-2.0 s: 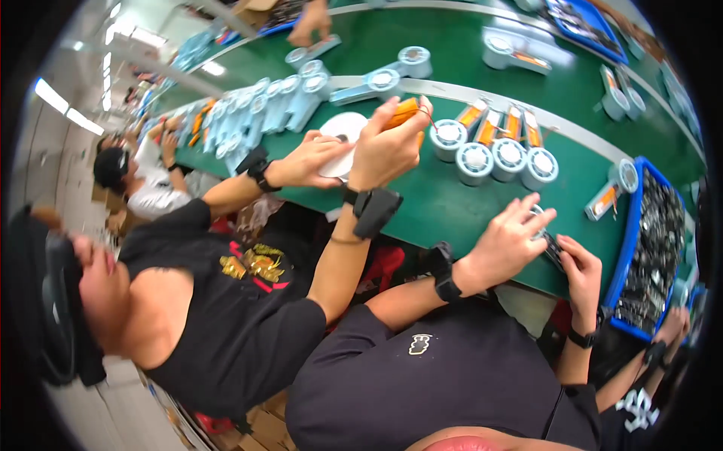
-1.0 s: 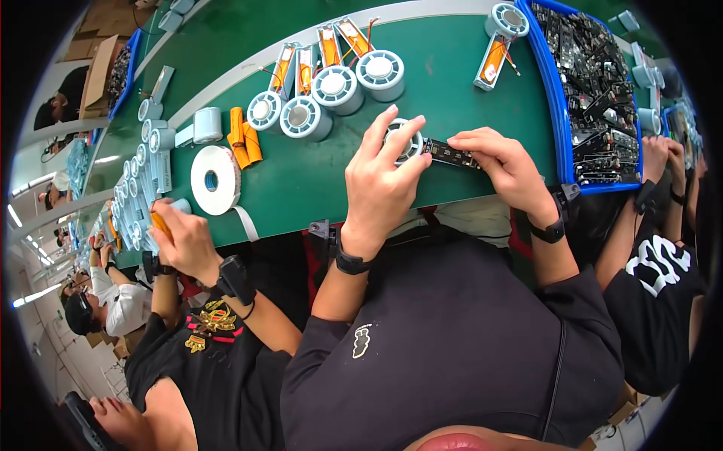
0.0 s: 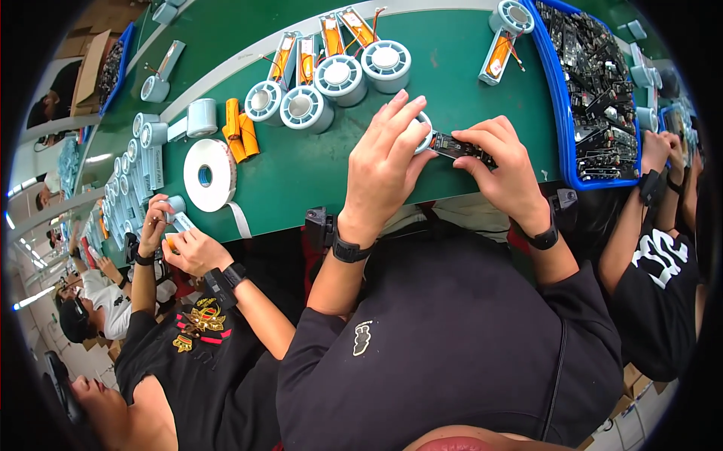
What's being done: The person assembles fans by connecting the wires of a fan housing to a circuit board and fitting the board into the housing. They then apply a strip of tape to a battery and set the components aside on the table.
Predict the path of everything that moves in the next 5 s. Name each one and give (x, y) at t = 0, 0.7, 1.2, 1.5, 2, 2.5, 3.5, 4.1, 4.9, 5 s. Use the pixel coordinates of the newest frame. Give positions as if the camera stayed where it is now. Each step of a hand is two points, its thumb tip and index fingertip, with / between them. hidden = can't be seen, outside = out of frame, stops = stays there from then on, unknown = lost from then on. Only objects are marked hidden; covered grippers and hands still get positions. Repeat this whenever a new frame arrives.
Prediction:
light blue fan housing with battery: (437, 140) (445, 138) (456, 147) (461, 155) (455, 159) (455, 159) (470, 153) (471, 163) (432, 144) (431, 147)
narrow black circuit board: (461, 149) (470, 140) (477, 144) (483, 153) (481, 157) (475, 161) (496, 164) (496, 178) (456, 151) (456, 151)
left hand: (431, 150)/(427, 126) (436, 153)/(436, 139) (425, 153)/(431, 138) (420, 149)/(430, 136) (419, 149)/(434, 138) (415, 149)/(433, 140) (412, 153)/(421, 146) (418, 154)/(422, 146) (428, 168)/(427, 168) (428, 168)/(427, 168)
right hand: (461, 162)/(456, 136) (469, 146)/(461, 135) (468, 141)/(459, 130) (463, 137)/(454, 126) (463, 144)/(455, 129) (468, 152)/(458, 131) (445, 153)/(444, 132) (459, 146)/(444, 132) (459, 169)/(452, 152) (459, 169)/(453, 152)

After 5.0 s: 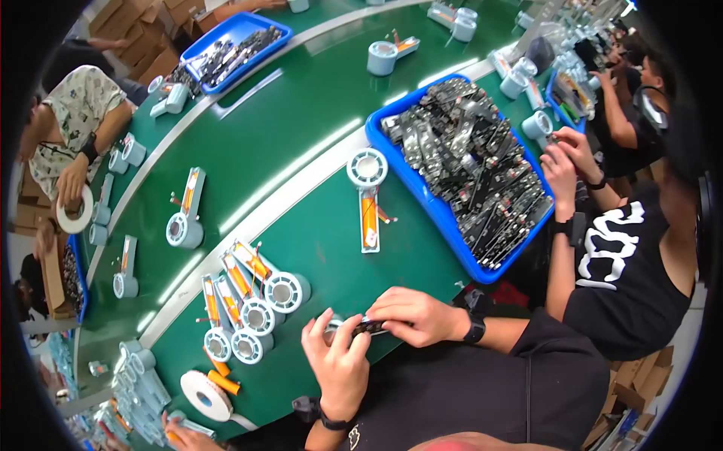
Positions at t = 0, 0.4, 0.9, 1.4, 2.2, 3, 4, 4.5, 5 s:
light blue fan housing with battery: (351, 330) (285, 241) (281, 159) (300, 146) stops
narrow black circuit board: (371, 327) (324, 222) (301, 139) (322, 125) (322, 125) hidden hidden hidden hidden
light blue fan housing with battery: (186, 216) (186, 216) (186, 216) (164, 213) (193, 299) (383, 307) (364, 308) stops
light blue fan housing with battery: (127, 274) (127, 274) (127, 274) (137, 244) (186, 302) (196, 320) stops
narrow black circuit board: hidden hidden hidden hidden hidden hidden (389, 272) (347, 335) (357, 324)
left hand: (361, 337)/(360, 338) (308, 249)/(314, 234) (289, 127)/(286, 113) (170, 216)/(161, 212) (204, 299)/(191, 310) (373, 326)/(379, 323) (359, 346)/(357, 343) (351, 342)/(349, 321) (357, 333)/(353, 312)
right hand: (385, 325)/(373, 317) (391, 331)/(380, 282) (390, 307)/(381, 268) (384, 311)/(369, 286) (383, 308)/(367, 296) (435, 266)/(428, 258) (415, 266)/(413, 259) (395, 327)/(379, 326) (368, 320)/(361, 312)

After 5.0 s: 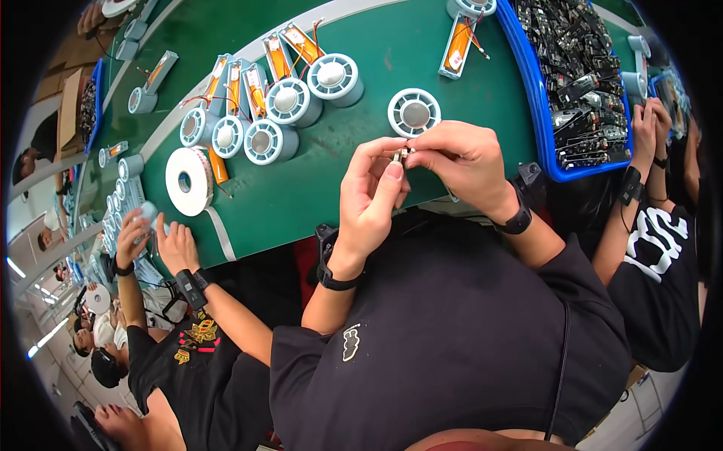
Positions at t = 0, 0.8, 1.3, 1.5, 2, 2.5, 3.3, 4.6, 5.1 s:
narrow black circuit board: (400, 157) (397, 161) (415, 162) (394, 182) (406, 175) (419, 176) (409, 166) (393, 140) (380, 128)
left hand: (396, 166)/(400, 141) (404, 171)/(405, 151) (399, 175)/(403, 154) (257, 424)/(259, 429) outside (445, 191)/(429, 153) (413, 172)/(411, 147) (408, 166)/(412, 143) (408, 158)/(415, 141)
right hand: (412, 158)/(410, 143) (414, 156)/(421, 153) (416, 170)/(426, 161) (406, 174)/(417, 163) (428, 160)/(429, 151) (436, 144)/(428, 134) (428, 159)/(420, 152) (425, 157)/(421, 150) (431, 145)/(404, 108)

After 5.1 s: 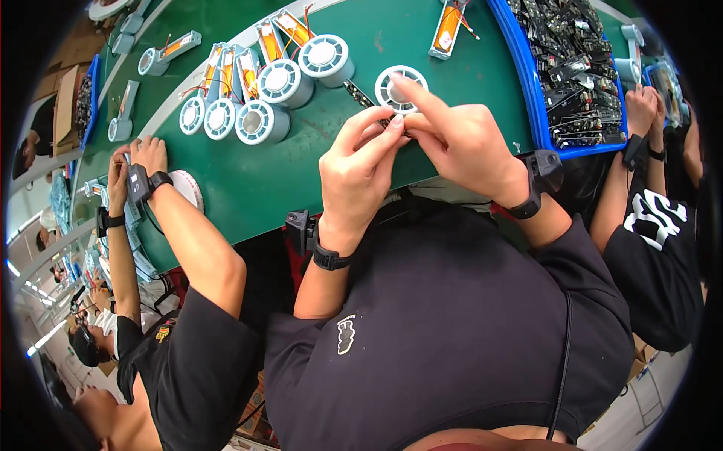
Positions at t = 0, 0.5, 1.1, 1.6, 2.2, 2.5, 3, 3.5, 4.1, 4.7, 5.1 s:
light blue fan housing with battery: (408, 104) (408, 104) (418, 108) (434, 120) (436, 112) (425, 108) (423, 107) (431, 104) hidden hidden hidden
narrow black circuit board: (371, 106) (374, 102) (435, 127) (457, 103) (456, 110) (462, 119) (451, 120) (444, 119) outside hidden hidden
light blue fan housing with battery: (122, 118) (122, 118) (122, 118) (122, 118) (122, 118) (122, 118) (122, 118) (122, 118) (122, 118) outside outside
left hand: (400, 136)/(406, 118) (410, 133)/(415, 111) (435, 151)/(428, 114) (436, 117)/(434, 106) (424, 107)/(422, 101) (415, 112)/(417, 104) (412, 120)/(423, 115) (414, 116)/(420, 115) outside outside outside
right hand: (422, 123)/(394, 84) (435, 144)/(414, 93) (434, 155)/(438, 145) (465, 96)/(472, 92) (463, 117)/(449, 96) (459, 120)/(452, 95) (449, 126)/(445, 103) (467, 122)/(450, 111) (465, 111)/(456, 92) (460, 120)/(455, 108) (456, 123)/(452, 111)

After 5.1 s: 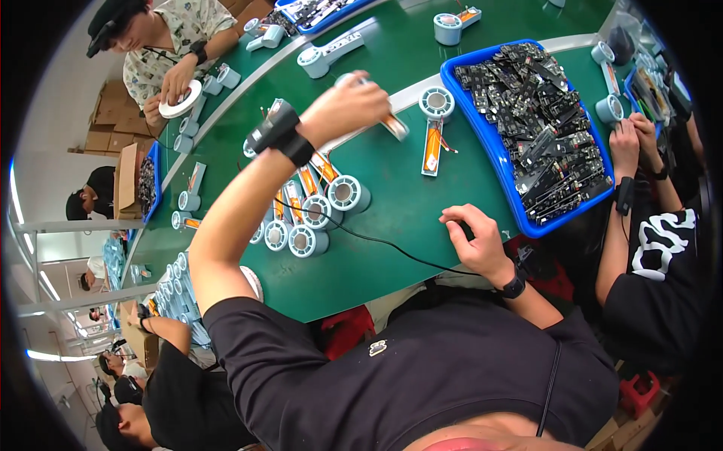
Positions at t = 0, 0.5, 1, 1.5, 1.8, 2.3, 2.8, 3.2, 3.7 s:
light blue fan housing with battery: (371, 104) (426, 136) (413, 139) stops
light blue fan housing with battery: (258, 138) (258, 138) (289, 119) (409, 263) (390, 239) (381, 237) stops
narrow black circuit board: hidden hidden hidden hidden (553, 126) (429, 264) (389, 269) (392, 263) (390, 254)
left hand: (373, 110)/(378, 108) (427, 138)/(430, 131) (297, 119)/(283, 116) (392, 261)/(408, 252) (383, 243)/(400, 228) (385, 283)/(370, 251) (387, 265)/(395, 250) (387, 263)/(399, 249) (389, 261)/(385, 236)
right hand: (453, 225)/(448, 216) (454, 222)/(449, 213) (448, 221)/(442, 213) (521, 125)/(525, 110) (544, 123)/(549, 111) (458, 246)/(448, 235) (417, 246)/(399, 242) (418, 227)/(404, 221) (406, 248)/(397, 242)

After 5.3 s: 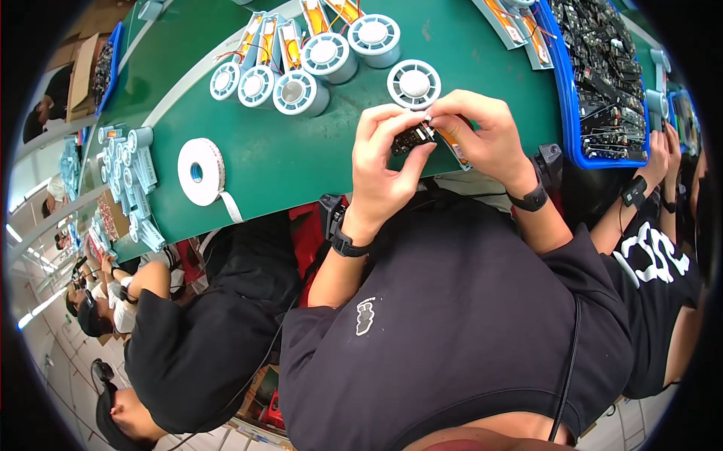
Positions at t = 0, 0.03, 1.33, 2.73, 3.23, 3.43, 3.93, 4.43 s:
narrow black circuit board: (412, 136) (412, 136) (411, 139) (398, 136) (388, 124) (393, 116) (384, 113) (384, 111)
left hand: (429, 145)/(420, 114) (429, 145)/(419, 114) (425, 148)/(416, 119) (405, 142)/(410, 121) (415, 146)/(409, 118) (420, 143)/(412, 114) (412, 138)/(408, 117) (417, 142)/(414, 123)
right hand: (441, 117)/(434, 110) (438, 117)/(431, 111) (432, 132)/(430, 126) (422, 111)/(415, 101) (434, 133)/(429, 125) (437, 128)/(431, 120) (428, 126)/(416, 109) (426, 125)/(420, 112)

